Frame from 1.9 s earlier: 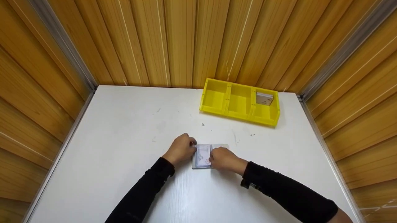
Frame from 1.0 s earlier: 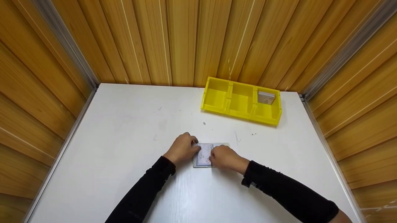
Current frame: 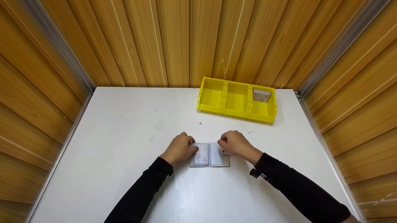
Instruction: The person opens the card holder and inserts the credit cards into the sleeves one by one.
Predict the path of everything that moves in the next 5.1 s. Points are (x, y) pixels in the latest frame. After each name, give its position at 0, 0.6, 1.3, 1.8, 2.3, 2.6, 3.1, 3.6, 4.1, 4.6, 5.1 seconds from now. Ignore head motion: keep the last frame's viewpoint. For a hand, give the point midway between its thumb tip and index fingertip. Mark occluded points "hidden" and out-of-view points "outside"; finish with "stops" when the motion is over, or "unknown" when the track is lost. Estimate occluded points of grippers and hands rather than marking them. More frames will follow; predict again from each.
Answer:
right hand: (222, 145) (225, 147) (225, 150) (225, 149) (225, 149) (225, 146) (220, 144) (212, 142) (204, 145) (205, 145) (222, 133)

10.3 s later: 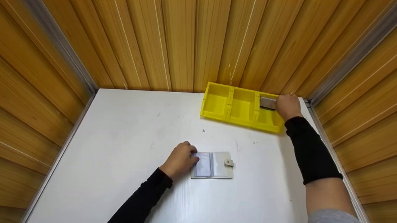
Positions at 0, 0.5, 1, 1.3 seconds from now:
pale pink patterned card: (269, 103) (269, 101) (270, 96) (262, 97)
right hand: (284, 107) (285, 104) (286, 101) (275, 101)

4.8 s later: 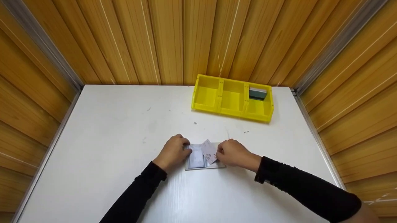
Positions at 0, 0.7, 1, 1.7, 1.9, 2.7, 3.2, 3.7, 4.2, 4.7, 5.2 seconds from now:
pale pink patterned card: (210, 151) (205, 154) (204, 155) (199, 155) (199, 155) stops
right hand: (222, 158) (218, 163) (216, 164) (211, 165) (210, 165) (209, 165) (206, 164) (208, 162) (213, 152) (220, 155) (221, 152)

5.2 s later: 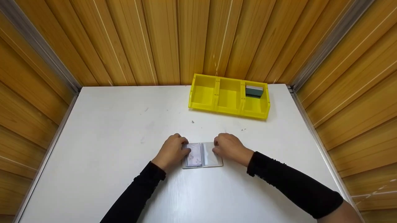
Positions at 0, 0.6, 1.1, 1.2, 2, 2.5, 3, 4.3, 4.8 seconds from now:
right hand: (219, 150) (218, 149) (218, 148) (218, 148) (217, 148) (219, 149) (216, 150) (200, 148) (206, 147)

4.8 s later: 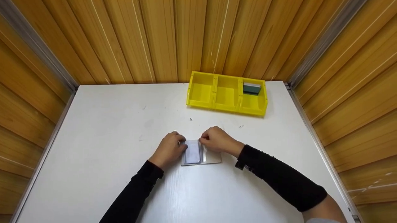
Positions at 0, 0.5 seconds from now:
right hand: (204, 144) (225, 124)

